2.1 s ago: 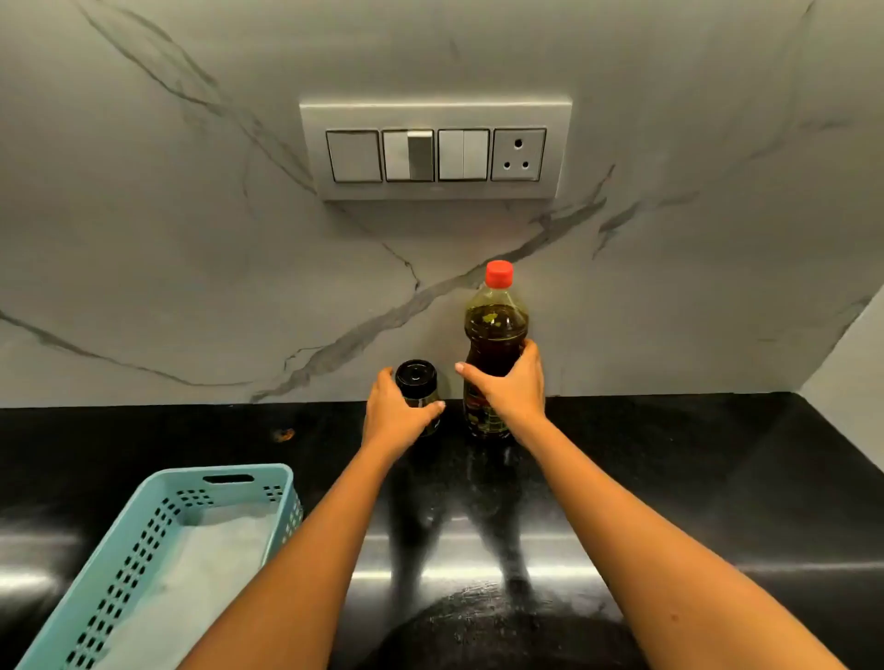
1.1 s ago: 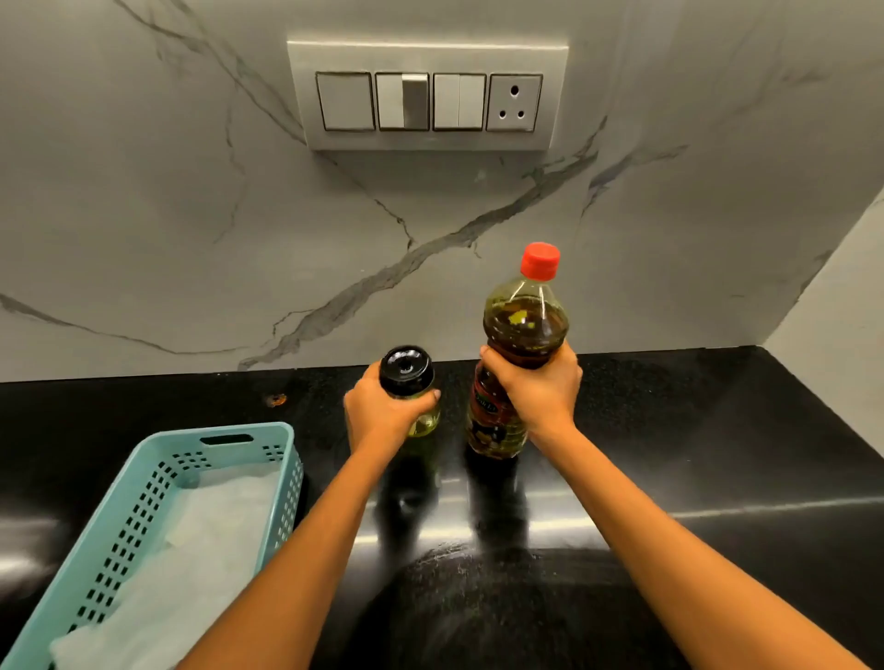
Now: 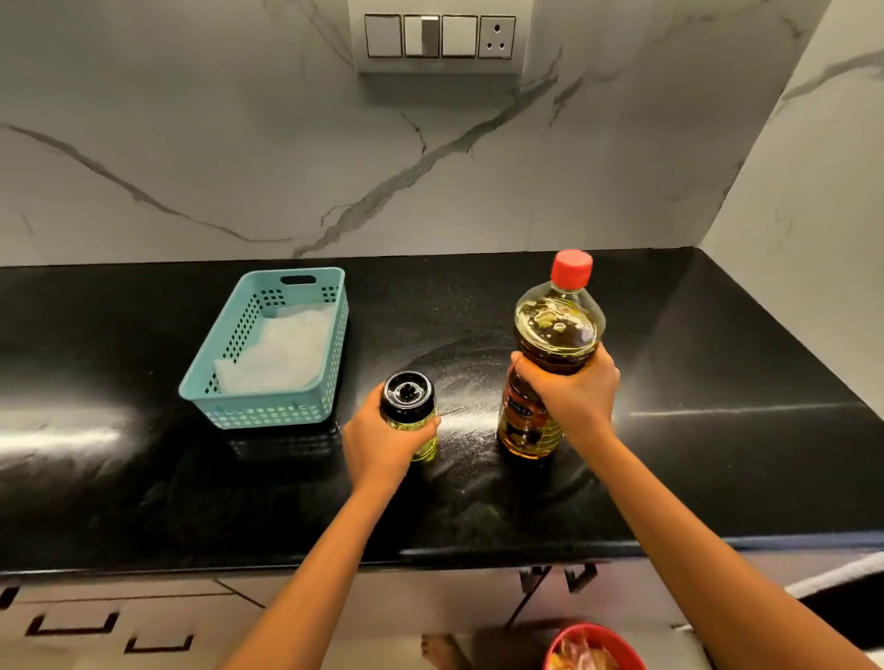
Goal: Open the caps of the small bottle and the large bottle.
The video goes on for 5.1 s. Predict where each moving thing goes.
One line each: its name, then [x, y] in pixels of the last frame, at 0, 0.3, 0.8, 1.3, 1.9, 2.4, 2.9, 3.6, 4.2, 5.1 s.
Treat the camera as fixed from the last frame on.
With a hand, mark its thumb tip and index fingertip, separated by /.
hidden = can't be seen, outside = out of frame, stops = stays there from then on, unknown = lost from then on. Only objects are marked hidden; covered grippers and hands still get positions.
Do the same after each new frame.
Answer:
black stopper cap: [407, 390] [406, 388] [407, 387] [404, 389] [404, 388] [406, 388] [452, 343] [467, 406] stops
left hand: [440, 419]/[403, 390] [440, 416]/[401, 386] [442, 418]/[402, 388] [442, 420]/[407, 389] [440, 420]/[409, 395] [441, 421]/[406, 395] [442, 422]/[404, 395] [443, 425]/[404, 397] [439, 403]/[374, 352] [596, 299]/[582, 272]
right hand: [514, 351]/[551, 324] [514, 357]/[550, 325] [516, 352]/[593, 303] [416, 384]/[395, 373] [415, 376]/[398, 378] [411, 375]/[401, 379] [459, 358]/[454, 352] [471, 422]/[472, 397] [475, 409]/[474, 360] [558, 250]/[571, 244]

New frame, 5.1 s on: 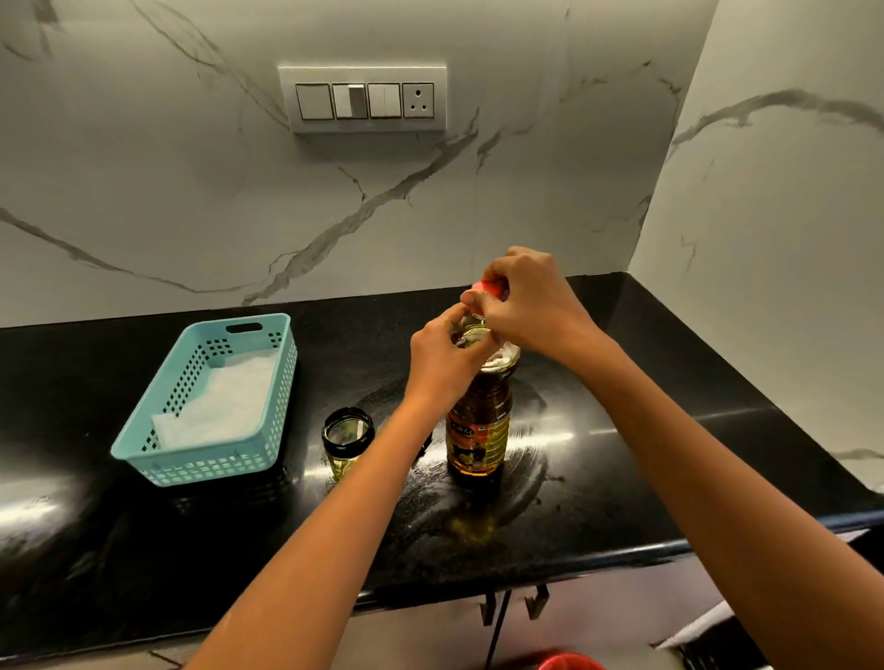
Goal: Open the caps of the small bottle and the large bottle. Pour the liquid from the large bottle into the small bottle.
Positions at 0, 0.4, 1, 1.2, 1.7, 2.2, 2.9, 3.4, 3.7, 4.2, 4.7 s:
large plastic oil bottle: [482, 390] [482, 387] [482, 387] [481, 383] [483, 383] [485, 385] [481, 388] [476, 392] [460, 381] [470, 367] [476, 362]
red bottle cap: [488, 287] [487, 287] [522, 255] [566, 352] [565, 434] stops
left hand: [507, 330]/[494, 306] [512, 331]/[493, 300] [510, 334]/[483, 297] [510, 333]/[485, 299] [506, 334]/[479, 298] [508, 332]/[472, 295] [370, 462]/[322, 416] [374, 453]/[342, 408] [369, 444]/[345, 406] stops
right hand: [468, 289]/[483, 282] [477, 305]/[454, 270] [504, 266]/[512, 247] [548, 359]/[563, 344] [560, 437]/[570, 429] [511, 404]/[526, 367] [445, 393]/[482, 350] [442, 391]/[476, 348] [431, 395]/[463, 355] [442, 382]/[443, 344] [450, 383]/[443, 345]

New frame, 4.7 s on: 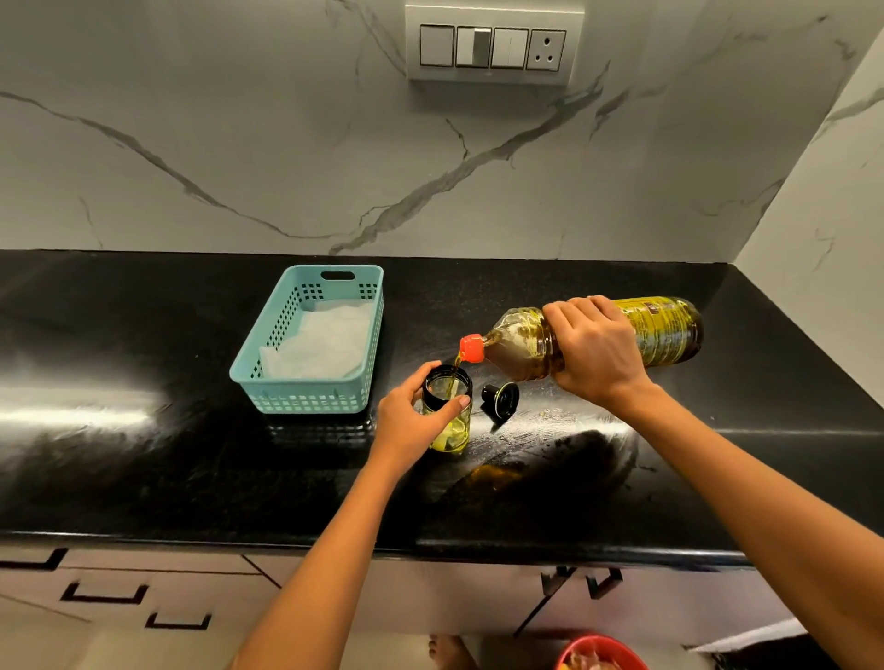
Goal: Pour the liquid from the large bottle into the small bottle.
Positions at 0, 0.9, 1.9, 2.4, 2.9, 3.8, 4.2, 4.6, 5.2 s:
large plastic oil bottle: [586, 337] [595, 317] [597, 313] [596, 315] [596, 315] [600, 309] stops
left hand: [469, 401]/[453, 365] [470, 402]/[449, 364] [460, 397]/[441, 360] [444, 391]/[439, 359] [440, 389]/[439, 358] [431, 383]/[438, 358] stops
right hand: [554, 355]/[553, 315] [556, 341]/[559, 290] [559, 337]/[560, 285] [558, 339]/[559, 289] [557, 338]/[560, 289] [560, 328]/[564, 280] stops

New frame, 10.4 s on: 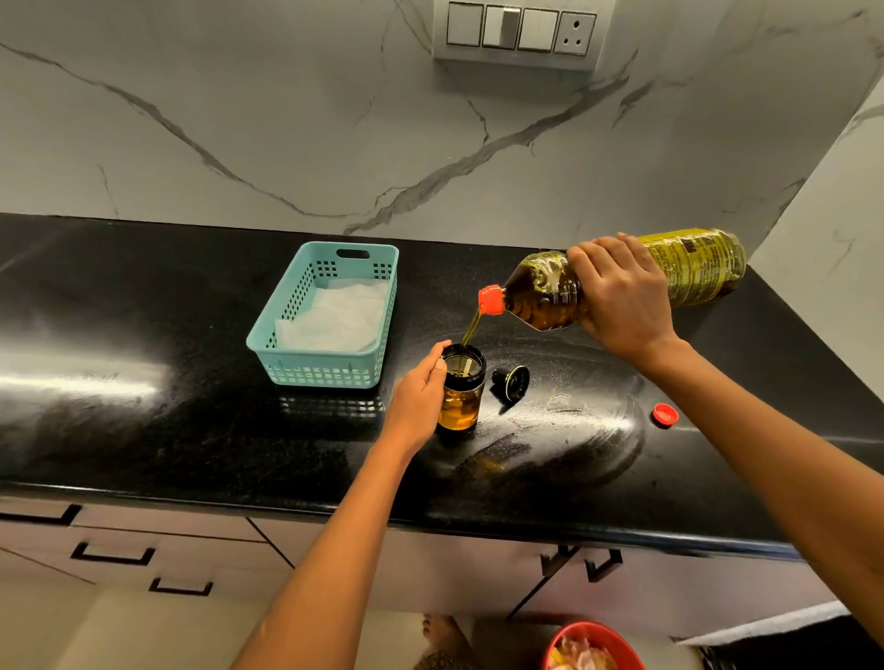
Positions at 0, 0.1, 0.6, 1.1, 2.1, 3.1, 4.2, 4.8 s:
large plastic oil bottle: [617, 278] [617, 278] [617, 277] [617, 278] [619, 278] [620, 280] [616, 287] [613, 295]

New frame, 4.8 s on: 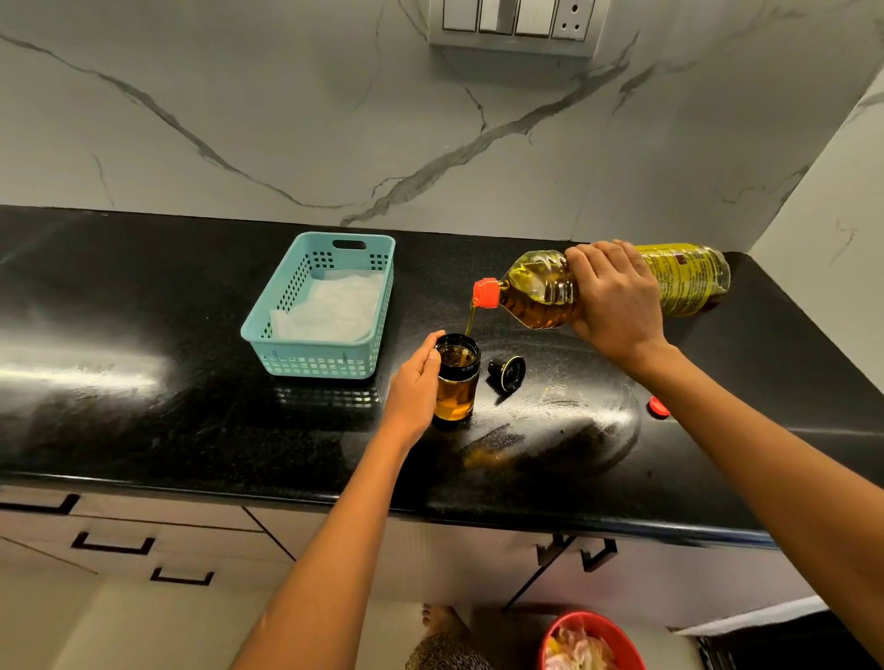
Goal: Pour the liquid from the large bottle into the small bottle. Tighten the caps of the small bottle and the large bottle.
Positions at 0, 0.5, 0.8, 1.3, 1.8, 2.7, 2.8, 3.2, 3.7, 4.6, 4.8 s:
large plastic oil bottle: [608, 283] [625, 294] [636, 329] [639, 335] [647, 329] stops
black stopper cap: [508, 373] [508, 373] [508, 373] [508, 373] [508, 373] [505, 372] [505, 372] [505, 316] [466, 332] [451, 354] [451, 354]
left hand: [433, 349]/[442, 328] [433, 348]/[441, 329] [432, 348]/[440, 328] [432, 348]/[439, 329] [431, 350]/[440, 330] [431, 351]/[441, 331] [431, 351]/[441, 330] [431, 350]/[441, 331] [440, 350]/[448, 330] [484, 382]/[458, 345] [484, 383]/[456, 344]
right hand: [565, 301]/[574, 254] [584, 291]/[633, 255] [598, 316]/[646, 284] [601, 322]/[654, 297] [561, 360]/[588, 322] [514, 375]/[513, 370] [514, 375]/[513, 370] [515, 319]/[510, 311] [480, 323]/[463, 323] [462, 341]/[447, 342] [466, 342]/[449, 339]

